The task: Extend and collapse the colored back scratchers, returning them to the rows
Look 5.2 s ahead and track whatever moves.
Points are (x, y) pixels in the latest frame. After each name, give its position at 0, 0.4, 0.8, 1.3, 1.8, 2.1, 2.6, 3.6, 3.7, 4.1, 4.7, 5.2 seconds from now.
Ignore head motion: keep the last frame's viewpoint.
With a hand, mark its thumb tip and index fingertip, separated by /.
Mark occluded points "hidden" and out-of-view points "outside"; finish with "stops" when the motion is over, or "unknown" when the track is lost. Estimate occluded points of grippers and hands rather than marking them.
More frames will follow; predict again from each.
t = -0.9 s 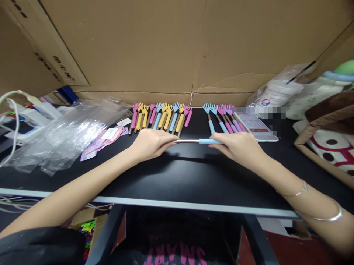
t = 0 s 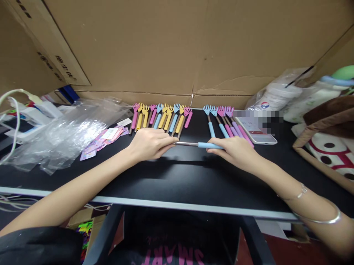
left hand: (175, 143)/(175, 140) (176, 143)/(176, 141) (179, 148)/(179, 152) (179, 146)/(179, 144) (180, 147)/(177, 143) (177, 146)/(175, 145) (180, 151)/(178, 158) (173, 140)/(171, 139) (174, 140)/(171, 139) (172, 139)/(170, 138) (172, 144)/(172, 146) (174, 142)/(171, 143)
right hand: (206, 149)/(210, 150) (207, 148)/(213, 151) (212, 144)/(218, 146) (211, 144)/(217, 145) (209, 157)/(216, 162) (208, 152)/(214, 155) (212, 145)/(218, 146) (209, 144)/(211, 143) (208, 145)/(209, 144) (206, 150)/(209, 158) (209, 148)/(210, 146) (209, 143)/(211, 142)

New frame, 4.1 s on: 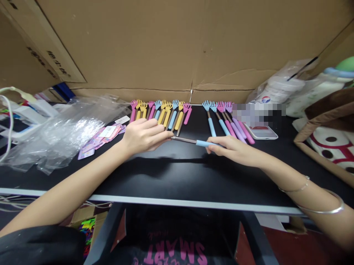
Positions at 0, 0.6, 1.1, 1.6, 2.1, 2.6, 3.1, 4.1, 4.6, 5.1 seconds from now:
light blue telescopic back scratcher: (195, 142) (195, 141) (196, 137) (195, 140) (198, 137) (196, 132) (196, 132) (194, 137) stops
left hand: (171, 136)/(169, 135) (172, 142)/(171, 143) (173, 139)/(170, 140) (173, 136)/(171, 134) (170, 138)/(168, 133) (167, 134)/(165, 130) (168, 134)/(166, 131) (171, 134)/(163, 134) (173, 140)/(166, 143) (172, 138)/(166, 141)
right hand: (206, 146)/(209, 155) (209, 144)/(210, 142) (209, 140)/(211, 138) (206, 146)/(208, 152) (217, 142)/(220, 143) (215, 132)/(217, 134) (215, 133)/(217, 137) (209, 140)/(214, 148) (210, 138)/(215, 138) (210, 138)/(213, 138)

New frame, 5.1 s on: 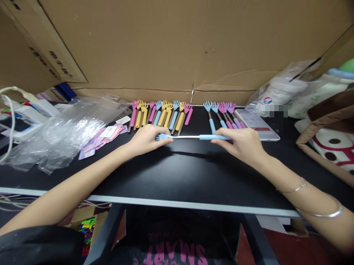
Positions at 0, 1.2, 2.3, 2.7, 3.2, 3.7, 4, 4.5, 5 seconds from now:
light blue telescopic back scratcher: (196, 137) (196, 139) (197, 142) (195, 146) (196, 142) (196, 144) (196, 143) (195, 145) (195, 140)
left hand: (173, 139)/(167, 142) (174, 141)/(167, 143) (176, 142)/(169, 142) (176, 143)/(167, 140) (177, 143)/(171, 143) (178, 149)/(172, 152) (177, 147)/(172, 150) (176, 143)/(170, 141) (173, 135)/(173, 128)
right hand: (211, 139)/(214, 139) (208, 143)/(215, 144) (206, 145)/(212, 149) (204, 149)/(212, 158) (206, 145)/(213, 146) (207, 146)/(214, 144) (207, 144)/(211, 142) (205, 147)/(207, 155) (208, 141)/(210, 140)

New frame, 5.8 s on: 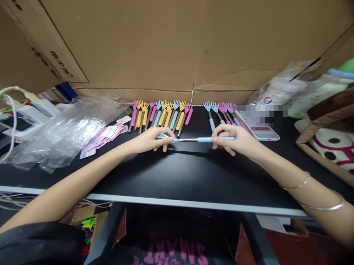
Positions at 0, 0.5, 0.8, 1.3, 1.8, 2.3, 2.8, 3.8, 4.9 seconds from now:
left hand: (176, 140)/(174, 142) (173, 135)/(170, 136) (173, 135)/(171, 135) (174, 136)/(172, 135) (174, 137)/(172, 138) (175, 140)/(171, 143) (176, 140)/(172, 144) (178, 141)/(174, 140) (174, 139)/(170, 138)
right hand: (210, 139)/(214, 139) (212, 138)/(211, 138) (211, 139)/(209, 140) (211, 143)/(211, 153) (207, 145)/(209, 148) (207, 146)/(211, 145) (208, 145)/(211, 144) (206, 145)/(210, 153) (209, 145)/(209, 153)

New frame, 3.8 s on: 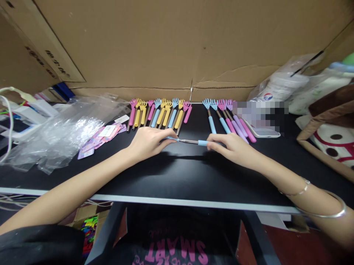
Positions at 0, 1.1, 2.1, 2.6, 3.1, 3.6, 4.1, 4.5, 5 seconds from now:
light blue telescopic back scratcher: (197, 143) (194, 140) (192, 140) (194, 137) (195, 140) (194, 141) (195, 140) (196, 139) (197, 141)
left hand: (176, 139)/(173, 139) (172, 138)/(169, 136) (173, 139)/(167, 143) (174, 135)/(170, 138) (173, 137)/(171, 136) (174, 140)/(169, 143) (175, 139)/(170, 143) (174, 136)/(172, 137) (176, 137)/(173, 138)
right hand: (205, 144)/(210, 151) (208, 143)/(208, 151) (208, 144)/(211, 143) (208, 141)/(213, 140) (207, 141)/(213, 152) (205, 144)/(210, 148) (207, 143)/(213, 142) (206, 142)/(210, 148) (205, 145)/(211, 153)

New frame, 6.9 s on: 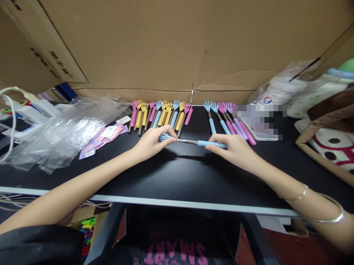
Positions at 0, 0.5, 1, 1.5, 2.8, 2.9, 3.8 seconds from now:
left hand: (176, 138)/(174, 140) (178, 140)/(172, 144) (176, 139)/(174, 140) (176, 145)/(172, 145) (174, 138)/(175, 143) (173, 140)/(175, 143) (163, 151)/(169, 142)
right hand: (204, 146)/(210, 150) (205, 146)/(215, 145) (205, 145)/(209, 145) (203, 150)/(206, 159) (214, 147)/(212, 146) (213, 148)/(212, 147) (227, 154)/(226, 151)

